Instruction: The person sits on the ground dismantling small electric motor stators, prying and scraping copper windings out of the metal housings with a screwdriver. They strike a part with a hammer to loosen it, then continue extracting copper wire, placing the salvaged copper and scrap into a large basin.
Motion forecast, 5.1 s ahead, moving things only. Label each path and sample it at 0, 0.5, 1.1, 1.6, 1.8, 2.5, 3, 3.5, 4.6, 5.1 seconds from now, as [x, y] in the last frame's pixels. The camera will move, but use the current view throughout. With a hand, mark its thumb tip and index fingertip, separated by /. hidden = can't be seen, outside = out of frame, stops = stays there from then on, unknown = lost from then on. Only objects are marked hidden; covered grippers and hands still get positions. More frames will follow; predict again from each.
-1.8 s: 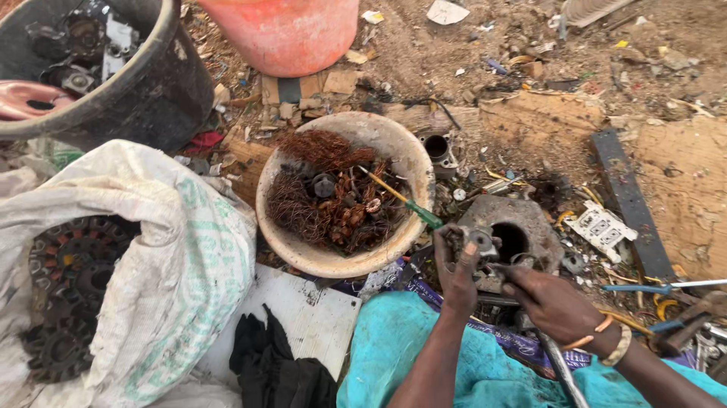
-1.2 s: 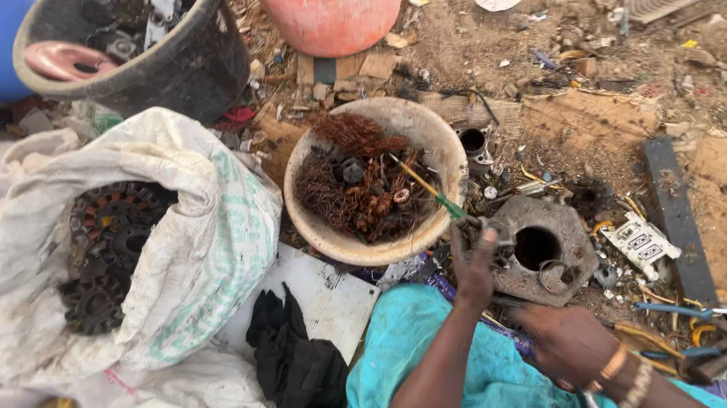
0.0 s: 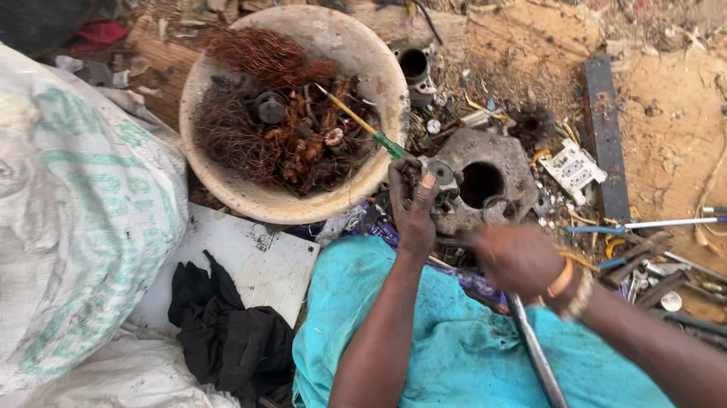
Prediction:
small metal motor part: [435, 184] [424, 179] [428, 180] [423, 178] [426, 180] [416, 180] [395, 174] [408, 179] [405, 184] [385, 179]
left hand: [429, 181]/[417, 164] [426, 176]/[408, 163] [437, 182]/[416, 163] [429, 175]/[411, 161] [427, 179]/[403, 156] [396, 183]/[395, 159] [380, 177]/[381, 156] [391, 184]/[383, 156] [384, 187]/[390, 157] [359, 182]/[373, 157]
right hand: [504, 247]/[474, 231] [486, 262]/[476, 254] [472, 223]/[465, 212] [484, 245]/[471, 232] [498, 231]/[481, 219] [527, 186]/[525, 175] [498, 274]/[475, 254] [435, 233]/[434, 211] [462, 251]/[449, 229] [478, 250]/[464, 224]

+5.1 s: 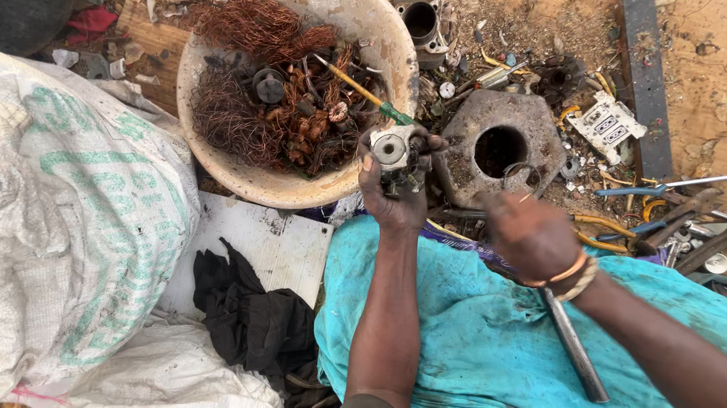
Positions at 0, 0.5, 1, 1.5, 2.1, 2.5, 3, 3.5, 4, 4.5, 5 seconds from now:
small metal motor part: [395, 155] [414, 158] [409, 148] [414, 177] [418, 174] [439, 145] [466, 191] [474, 186] stops
flat steel chisel: hidden hidden hidden hidden hidden hidden [399, 188] [399, 188] [399, 188] [399, 188] [396, 157]
black cloth: [250, 317] [250, 317] [250, 317] [258, 295] [258, 311] [258, 311] [258, 311] [258, 311] [260, 312] [237, 363] [256, 327]
left hand: [369, 160]/[383, 131] [374, 153]/[422, 128] [383, 151]/[400, 123] [373, 149]/[424, 116] [395, 161]/[427, 122] [434, 159]/[422, 121] [473, 201]/[454, 159] [461, 210]/[442, 167] [255, 302]/[240, 287] [270, 349]/[238, 331] [405, 188]/[400, 193]
right hand: [501, 222]/[484, 196] [594, 139]/[608, 91] [585, 205]/[598, 171] [285, 345]/[262, 346] [354, 334]/[342, 307] [532, 320]/[542, 303] [554, 324]/[565, 307] [571, 306]/[583, 291] [524, 295]/[471, 262] outside/[231, 389] [586, 387]/[536, 339]

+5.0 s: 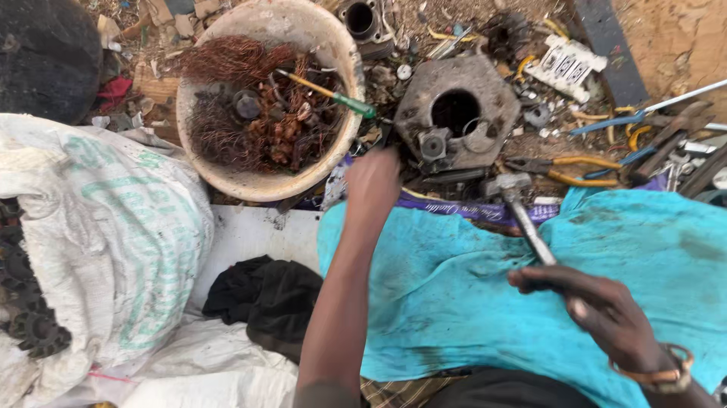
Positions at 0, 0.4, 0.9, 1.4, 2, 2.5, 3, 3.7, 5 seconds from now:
steel hammer: [532, 235] [532, 235] [532, 235] [532, 235] [532, 235] [532, 235] [532, 235] [536, 242] [586, 153]
flat steel chisel: [368, 139] [366, 123] [385, 133] [459, 102] [449, 114] [453, 116] [453, 118] [458, 119] [469, 116]
left hand: [386, 165]/[383, 171] [374, 137]/[373, 127] [387, 145]/[368, 132] [470, 120]/[465, 96] [465, 127]/[465, 106] [470, 134]/[471, 112] [472, 133]/[471, 112] [464, 139]/[468, 119] [468, 135]/[473, 118]
right hand: [563, 307]/[521, 277] [593, 324]/[553, 292] [587, 307]/[552, 279] [575, 287]/[552, 265] [568, 292]/[545, 271] [568, 295]/[545, 272] [563, 295]/[541, 269] [505, 227]/[526, 213] [571, 173]/[559, 159]

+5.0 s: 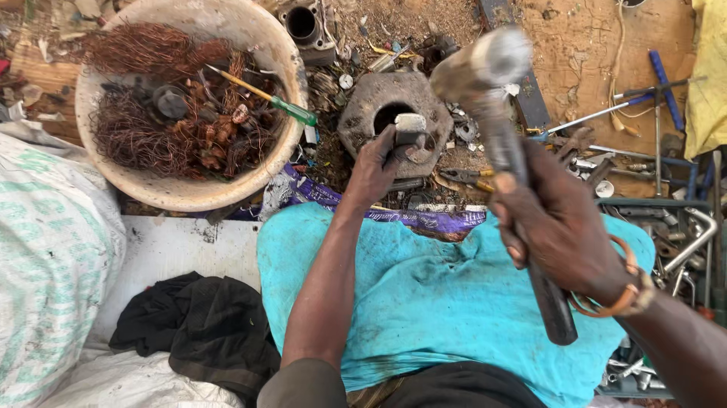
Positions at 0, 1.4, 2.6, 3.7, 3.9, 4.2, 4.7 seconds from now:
steel hammer: [513, 164] [519, 185] [636, 132] [540, 184] [698, 251] [503, 205] [496, 186]
flat steel chisel: [409, 128] [405, 128] [420, 135] [420, 132] [423, 136] [417, 130] [425, 139]
left hand: [407, 146]/[411, 130] [408, 149]/[410, 135] [417, 155]/[414, 135] [416, 153]/[411, 128] [411, 156]/[413, 129] [416, 149]/[411, 124] [419, 155]/[415, 135]
right hand: [502, 182]/[490, 169] [518, 210]/[505, 168] [599, 214]/[587, 178] [533, 210]/[533, 197] [692, 205]/[692, 175] [497, 206]/[501, 189] [501, 201]/[513, 200]

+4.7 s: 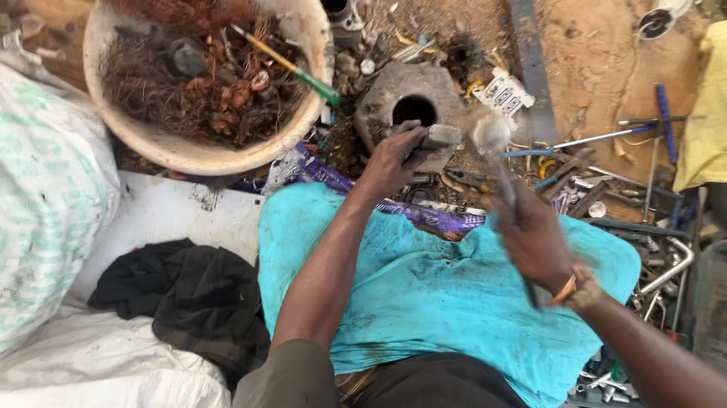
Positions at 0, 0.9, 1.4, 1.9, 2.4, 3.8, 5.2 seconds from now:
small metal motor part: hidden hidden [387, 149] [387, 149] [387, 151] [224, 92] [187, 113]
steel hammer: [507, 193] [674, 191] [456, 265] [456, 257] [472, 259] [446, 227] [446, 227]
flat steel chisel: [438, 138] [415, 129] [232, 205] [203, 267] stops
yellow-handled pliers: [471, 181] [471, 181] [471, 181] [471, 181] [471, 181] hidden [494, 193]
left hand: [429, 154]/[428, 133] [426, 151]/[426, 134] [235, 226]/[217, 215] [296, 206]/[296, 179] [389, 181]/[389, 130] [216, 82]/[204, 69] [205, 114]/[186, 95]
right hand: [507, 208]/[517, 208] [636, 226]/[602, 233] [439, 258]/[440, 264] [463, 286]/[470, 280] [446, 242]/[451, 235] [272, 99]/[267, 82] [493, 215]/[499, 183]

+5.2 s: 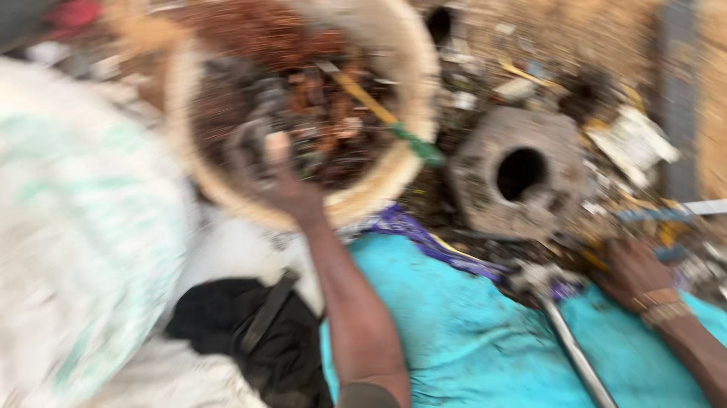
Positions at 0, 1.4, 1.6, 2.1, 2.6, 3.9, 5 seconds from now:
small metal motor part: [267, 153] [295, 149] [297, 148] [306, 139] [325, 133] [293, 138] [282, 147]
yellow-handled pliers: [593, 249] [424, 147] [430, 146] [432, 107] [406, 73] [423, 76] [639, 276]
left hand: [284, 149]/[266, 129] [317, 140]/[293, 124] [308, 136]/[286, 117] [307, 129]/[302, 107] [331, 114]/[325, 113] [284, 147]/[286, 122] [273, 151]/[262, 126]
right hand: [588, 274]/[602, 238] [453, 169]/[444, 129] [460, 167]/[463, 140] [490, 109]/[492, 88] [474, 68]/[442, 19] [484, 64]/[451, 48] [557, 169]/[566, 135]

